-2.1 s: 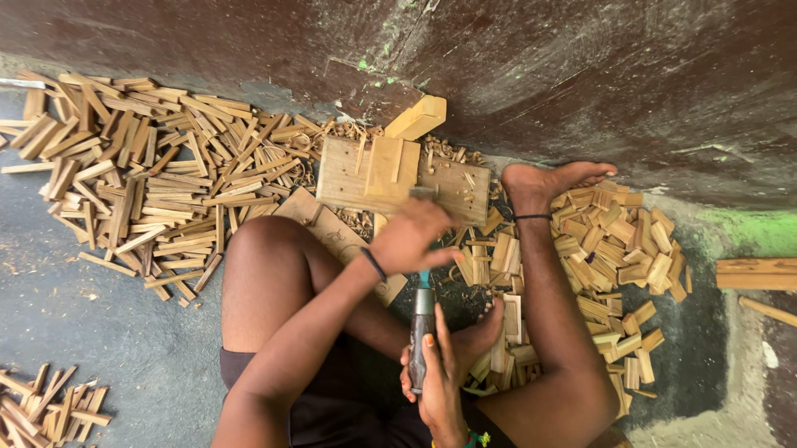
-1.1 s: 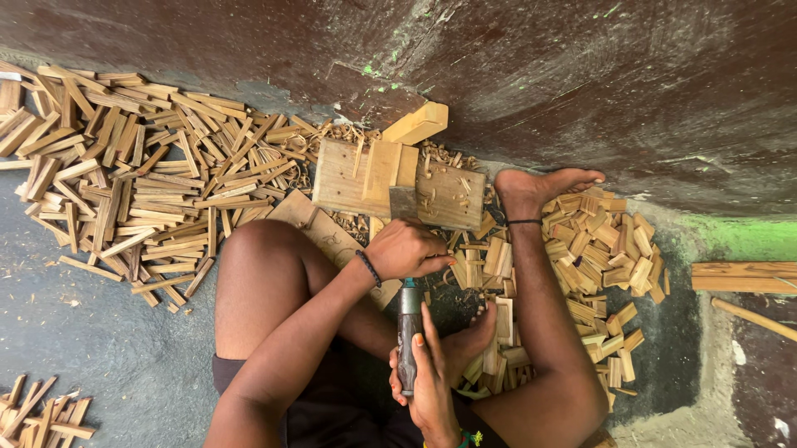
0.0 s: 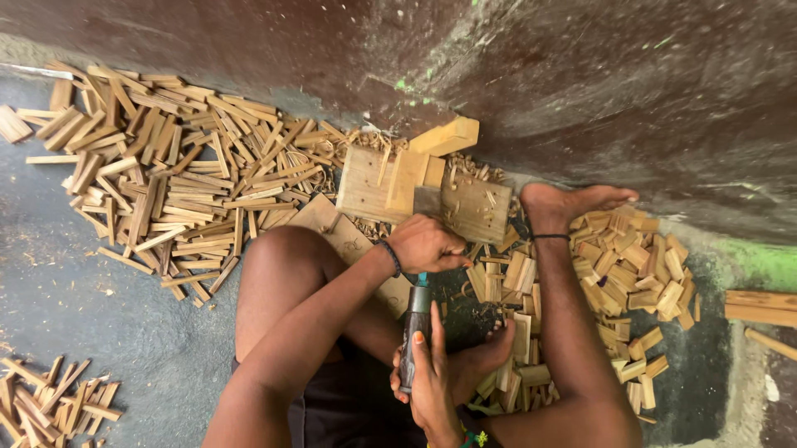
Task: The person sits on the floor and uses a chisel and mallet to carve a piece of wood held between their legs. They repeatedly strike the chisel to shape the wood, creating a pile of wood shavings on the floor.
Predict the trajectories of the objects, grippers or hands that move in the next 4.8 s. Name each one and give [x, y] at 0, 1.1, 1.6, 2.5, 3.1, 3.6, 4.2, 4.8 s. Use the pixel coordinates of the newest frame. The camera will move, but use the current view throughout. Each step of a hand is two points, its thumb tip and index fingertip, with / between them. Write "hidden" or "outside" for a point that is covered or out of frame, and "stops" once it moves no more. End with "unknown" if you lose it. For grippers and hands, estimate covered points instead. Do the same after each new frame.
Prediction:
wide chisel with teal blade and dark handle: [421, 289] [421, 236] [455, 243] [455, 270] [435, 295] [429, 293] [430, 295] [421, 294]
left hand: [467, 264]/[440, 254] [467, 217]/[456, 208] [417, 193]/[411, 167] [419, 190]/[405, 163] [481, 282]/[470, 266] [473, 273]/[457, 264] [472, 271]/[453, 264] [466, 267]/[443, 260]
right hand: [418, 333]/[432, 305] [422, 270]/[431, 246] [459, 284]/[460, 261] [451, 312]/[460, 289] [438, 345]/[445, 313] [433, 341]/[440, 310] [435, 343]/[440, 311] [421, 344]/[433, 312]

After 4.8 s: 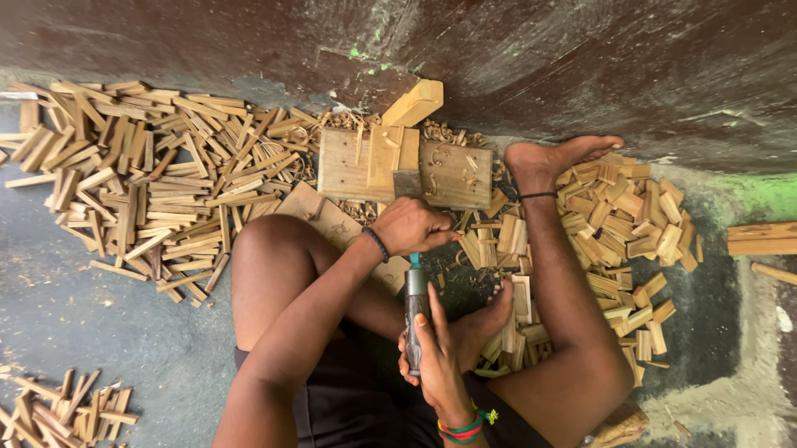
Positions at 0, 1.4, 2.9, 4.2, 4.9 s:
wide chisel with teal blade and dark handle: [415, 270] [416, 235] [430, 259] [425, 265] [420, 258]
left hand: [455, 237]/[433, 234] [457, 205]/[442, 202] [473, 244]/[455, 239] [463, 250]/[451, 247] [460, 242]/[443, 240]
right hand: [420, 318]/[429, 286] [420, 280]/[430, 254] [439, 302]/[444, 273] [430, 310]/[437, 281] [422, 302]/[432, 273]

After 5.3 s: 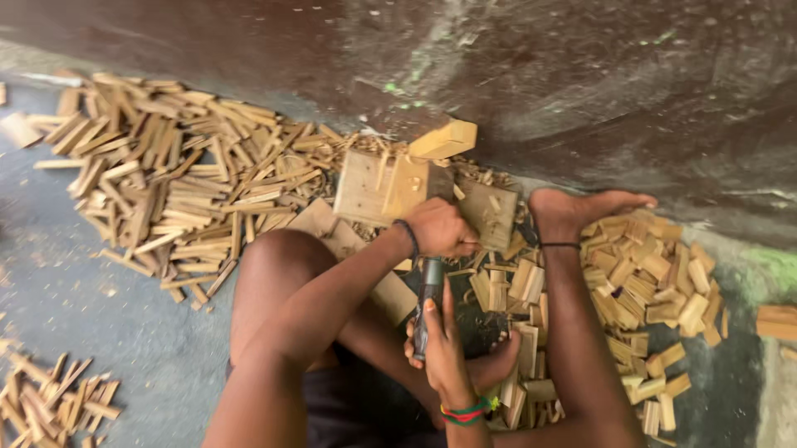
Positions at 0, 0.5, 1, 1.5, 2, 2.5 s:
wide chisel with teal blade and dark handle: [435, 260] [441, 255] [496, 292] [490, 286] stops
small narrow wood strip: [429, 176] [419, 173] [409, 171] hidden hidden hidden
left hand: [473, 247]/[459, 245] [459, 244]/[445, 234] [425, 177]/[419, 149] [346, 139]/[348, 119] [445, 178]/[449, 174] [432, 174]/[433, 174]
right hand: [430, 303]/[442, 276] [447, 299]/[450, 272] [488, 327]/[494, 311] [473, 320]/[490, 304] [469, 319]/[484, 301] [464, 320]/[483, 302]

